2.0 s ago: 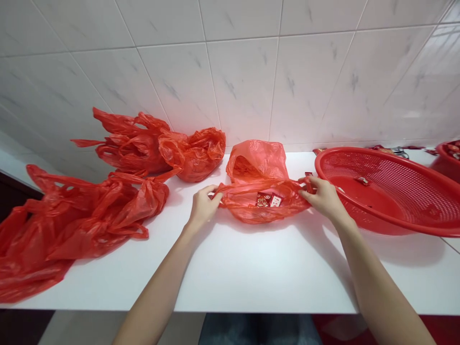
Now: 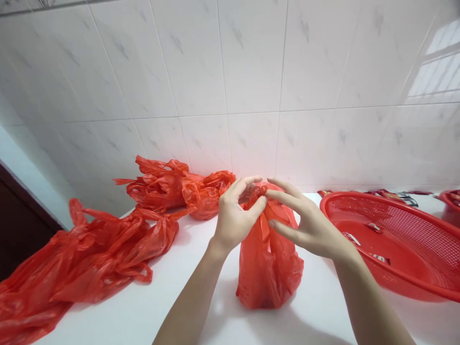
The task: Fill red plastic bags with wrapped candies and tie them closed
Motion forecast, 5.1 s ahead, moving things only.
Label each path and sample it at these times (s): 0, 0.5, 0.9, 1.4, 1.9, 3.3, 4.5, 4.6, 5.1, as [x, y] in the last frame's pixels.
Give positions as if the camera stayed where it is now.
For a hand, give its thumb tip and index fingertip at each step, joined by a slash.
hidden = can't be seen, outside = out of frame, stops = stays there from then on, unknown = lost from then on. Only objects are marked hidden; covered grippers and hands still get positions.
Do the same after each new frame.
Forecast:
red plastic bag filled with candies: [269, 259] [252, 240] [262, 234] [271, 238] [272, 245] [274, 236] [279, 249] [275, 252] [267, 235]
left hand: [267, 197]/[266, 181] [253, 188]/[249, 177] [247, 182]/[240, 174] [260, 198]/[257, 182] [260, 198]/[263, 184] [274, 216]/[278, 211] [283, 221]/[285, 209] [278, 216]/[283, 210] [271, 208]/[276, 201]
right hand: [272, 219]/[258, 195] [254, 228]/[256, 220] [269, 198]/[261, 206] [274, 192]/[278, 204] [267, 213]/[260, 213] [274, 192]/[269, 203] [273, 202]/[270, 202] [274, 203]/[272, 205] [275, 202]/[276, 205]

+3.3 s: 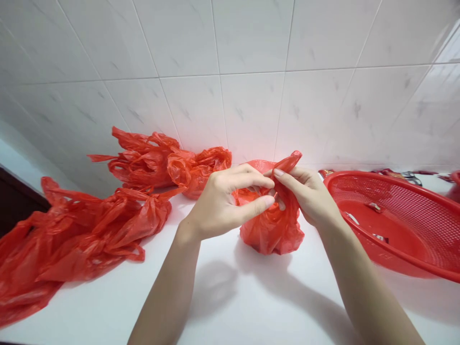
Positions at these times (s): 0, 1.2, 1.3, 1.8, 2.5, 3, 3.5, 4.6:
red plastic bag filled with candies: [272, 220] [276, 234] [271, 237] [263, 219] [259, 215] [256, 217] [254, 219] [266, 236]
left hand: [272, 198]/[278, 192] [282, 202]/[284, 189] [276, 196]/[282, 190] [268, 187]/[275, 180] [263, 172]/[260, 168] [248, 167]/[243, 160] [241, 174]/[236, 169] [271, 176]/[270, 170]
right hand: [273, 169]/[267, 182] [273, 181]/[269, 181] [273, 182]/[270, 184] [274, 181]/[275, 184] [279, 192]/[279, 197] [287, 210]/[289, 222] [287, 231]/[301, 246] [285, 186]/[273, 188]

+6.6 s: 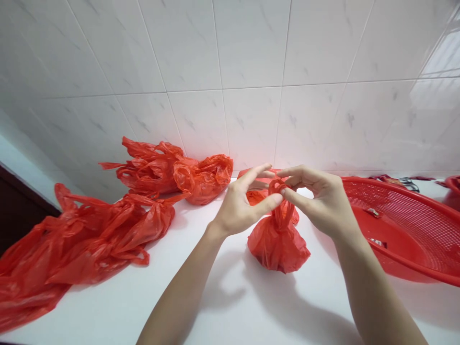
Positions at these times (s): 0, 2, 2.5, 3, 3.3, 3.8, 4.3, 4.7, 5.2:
red plastic bag filled with candies: [277, 240] hidden hidden [147, 211] stops
empty red plastic bag: [263, 190] [263, 190] [263, 190] [266, 193] [264, 193] [267, 196] [265, 180] [270, 183] [271, 203]

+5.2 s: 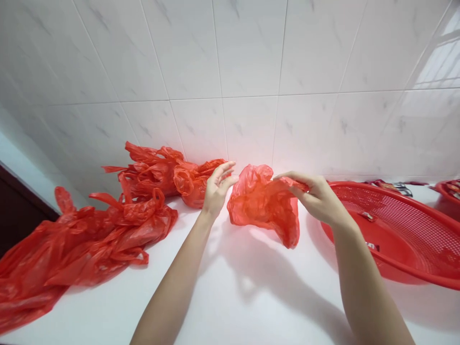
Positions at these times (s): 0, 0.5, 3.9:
empty red plastic bag: [264, 204] [272, 239] [222, 249]
right hand: [286, 185]/[273, 186] [296, 211]/[279, 215] [239, 255]/[241, 253]

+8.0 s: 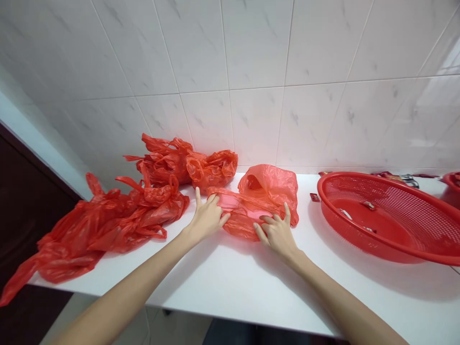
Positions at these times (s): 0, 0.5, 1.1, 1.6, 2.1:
empty red plastic bag: [244, 213] [253, 227] [262, 231] [263, 225] [267, 227]
left hand: [227, 214]/[222, 219] [233, 229]/[238, 236] [229, 240]/[228, 247] [246, 230]/[245, 233] [249, 224]/[251, 227]
right hand: [257, 224]/[260, 237] [266, 234]/[271, 238] [281, 244]/[284, 238] [286, 231]/[284, 229] [285, 218]/[277, 218]

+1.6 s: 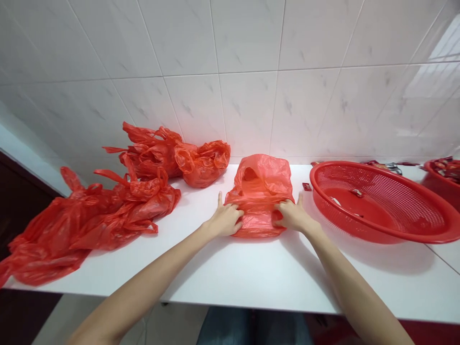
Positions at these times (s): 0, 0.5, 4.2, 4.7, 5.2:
empty red plastic bag: [257, 215] [261, 216] [273, 215] stops
red and white wrapped candy: [336, 201] [336, 201] hidden hidden [334, 190]
right hand: [279, 220]/[277, 217] [278, 207]/[271, 208] unknown

